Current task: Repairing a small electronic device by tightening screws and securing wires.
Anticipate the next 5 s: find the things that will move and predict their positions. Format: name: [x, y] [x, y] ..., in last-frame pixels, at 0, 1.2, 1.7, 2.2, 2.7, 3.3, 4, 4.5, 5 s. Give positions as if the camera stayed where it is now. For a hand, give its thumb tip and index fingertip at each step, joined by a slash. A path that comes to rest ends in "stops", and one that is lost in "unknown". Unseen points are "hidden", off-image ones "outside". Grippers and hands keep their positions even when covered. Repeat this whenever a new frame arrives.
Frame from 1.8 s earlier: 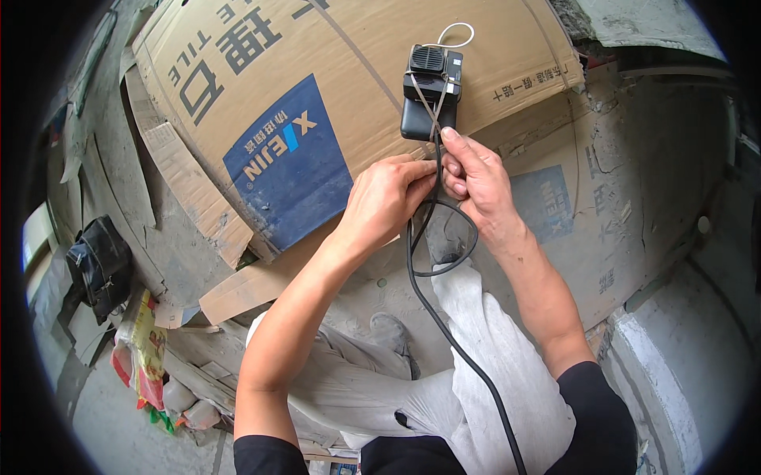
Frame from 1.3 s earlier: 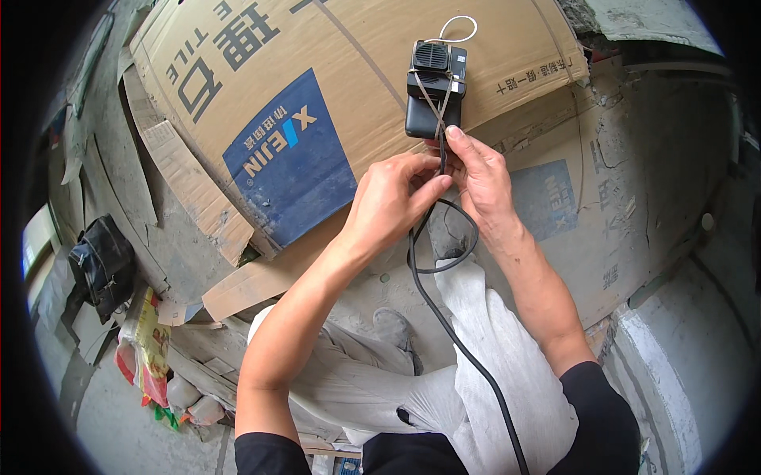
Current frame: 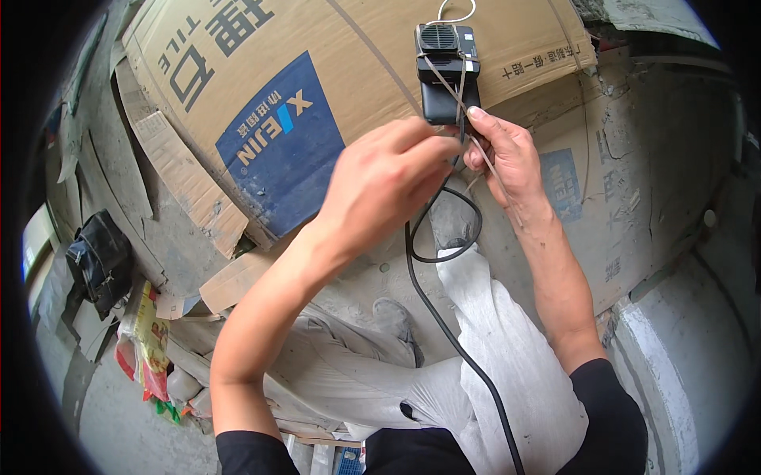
black power bank with fan device: [447, 72] [416, 98] [415, 105] [417, 101] [416, 99] [424, 99] [421, 58] [427, 69] [432, 72]
thin brown string: [463, 112] [440, 135] [439, 141] [441, 141] [440, 136] [441, 136] [441, 123] [440, 112] [451, 129]
thick black cable: [411, 261] [388, 264] [404, 274] [388, 267] [394, 278] [418, 344] [413, 291] [433, 265] [430, 237]
left hand: [440, 173]/[449, 151] [375, 210]/[378, 207] [446, 183]/[442, 184] [395, 234]/[405, 206] [405, 248]/[405, 237] [387, 364]/[405, 352] [461, 111]/[468, 99] [453, 146]/[449, 136] [463, 148]/[457, 150]
right hand: [477, 110]/[458, 123] [449, 136]/[427, 138] [448, 139]/[431, 143] [448, 139]/[432, 144] [447, 137]/[432, 142] [447, 135]/[431, 142] [449, 111]/[439, 120] [452, 117]/[445, 112] [469, 152]/[465, 151]

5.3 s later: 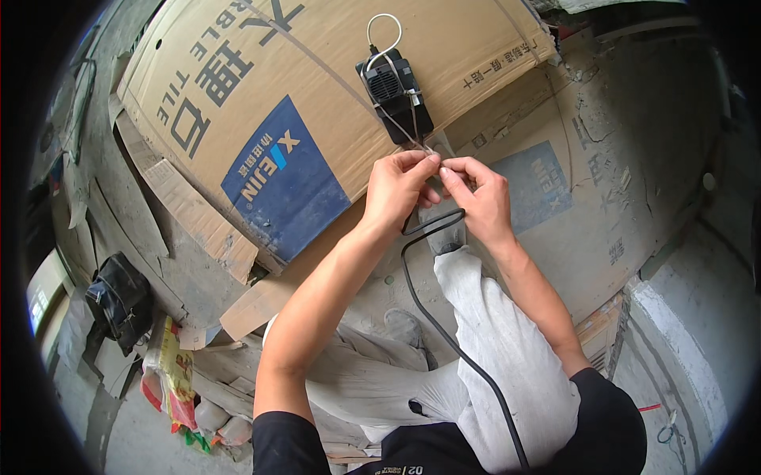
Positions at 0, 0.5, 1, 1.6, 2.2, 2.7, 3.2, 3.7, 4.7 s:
thin brown string: [427, 150] [424, 151] [419, 152] [419, 145] [410, 141] [418, 136] [415, 133] [421, 140] [426, 141]
left hand: [436, 155]/[440, 162] [436, 154]/[438, 157] [428, 156]/[435, 165] [410, 154]/[420, 141] [417, 144]/[409, 121] [380, 135]/[374, 131] [364, 125]/[364, 121] [432, 168]/[436, 157] [419, 145]/[416, 138]
right hand: [446, 170]/[444, 167] [462, 174]/[464, 173] [439, 172]/[431, 151] [430, 161]/[432, 157] [425, 158]/[426, 160] [443, 142]/[448, 145] [438, 136]/[440, 142] [442, 153]/[435, 135] [446, 156]/[446, 146]

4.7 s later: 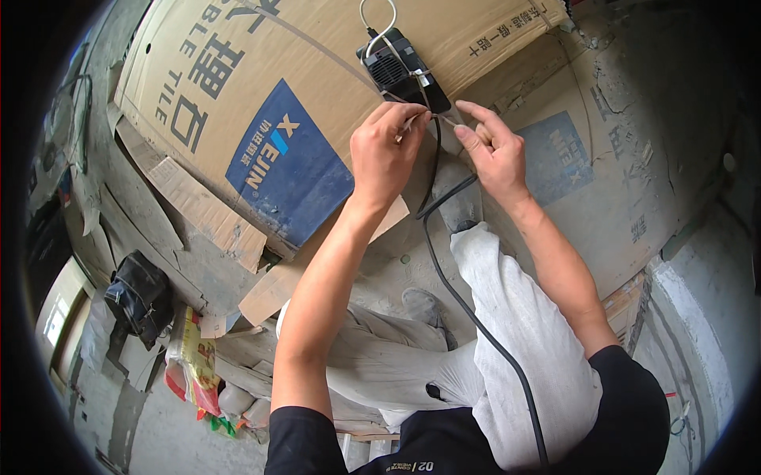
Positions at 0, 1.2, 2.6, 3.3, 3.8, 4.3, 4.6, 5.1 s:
thin brown string: [434, 114] [431, 114] [456, 120] [453, 122] [456, 126] [450, 130] [439, 131] [424, 118]
left hand: [426, 119]/[423, 111] [410, 113]/[399, 114] [452, 130]/[452, 118] [447, 140]/[444, 133] [448, 136]/[448, 128] [447, 139]/[449, 128] [438, 137]/[444, 122] [435, 144]/[446, 129]
right hand: [457, 129]/[456, 118] [462, 116]/[464, 116] [463, 135]/[475, 138] [478, 150]/[490, 135] [475, 144]/[476, 130] [463, 135]/[458, 120] [454, 147]/[453, 146] [446, 139]/[440, 123]

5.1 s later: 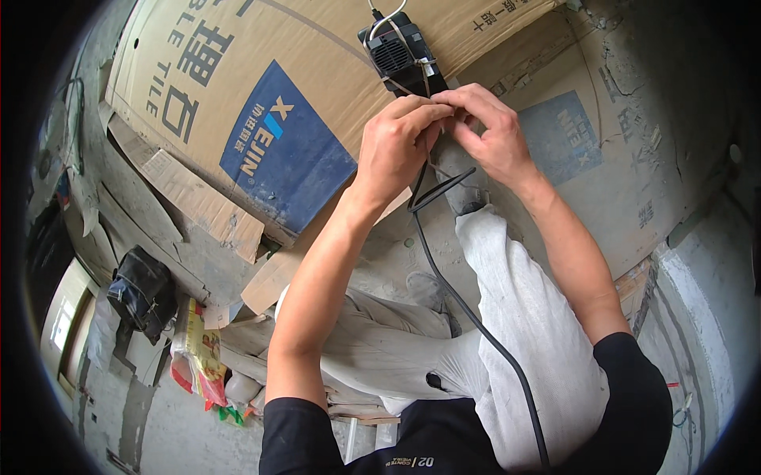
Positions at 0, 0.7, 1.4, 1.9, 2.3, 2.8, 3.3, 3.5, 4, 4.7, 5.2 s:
black power bank with fan device: [402, 59] [402, 59] [402, 59] [402, 59] [402, 59] [402, 59] [402, 59] [402, 59] [402, 59] [421, 65] [443, 45]
thin brown string: [426, 95] [426, 99] [421, 98] [433, 97] [431, 96] [429, 107] [426, 107] [423, 108] [416, 109] [428, 113] [427, 80]
thick black cable: [415, 214] [415, 214] [415, 214] [415, 214] [415, 214] [415, 214] [415, 214] [415, 214] [415, 214] [404, 256] [420, 242]
left hand: [438, 122]/[449, 107] [429, 124]/[440, 109] [421, 117]/[429, 106] [422, 120]/[436, 105] [415, 115]/[431, 100] [407, 117]/[420, 105] [389, 124]/[399, 106] [379, 124]/[393, 108] [356, 118]/[354, 83] [388, 68]/[386, 54] [263, 140]/[283, 116]
right hand: [449, 117]/[443, 100] [446, 116]/[444, 104] [439, 103]/[430, 93] [452, 110]/[454, 101] [456, 105]/[459, 101] [470, 107]/[471, 106] [471, 110]/[472, 109] [474, 108]/[473, 107] [464, 66]/[465, 56] [440, 57]/[416, 39] [470, 19]/[426, 20]

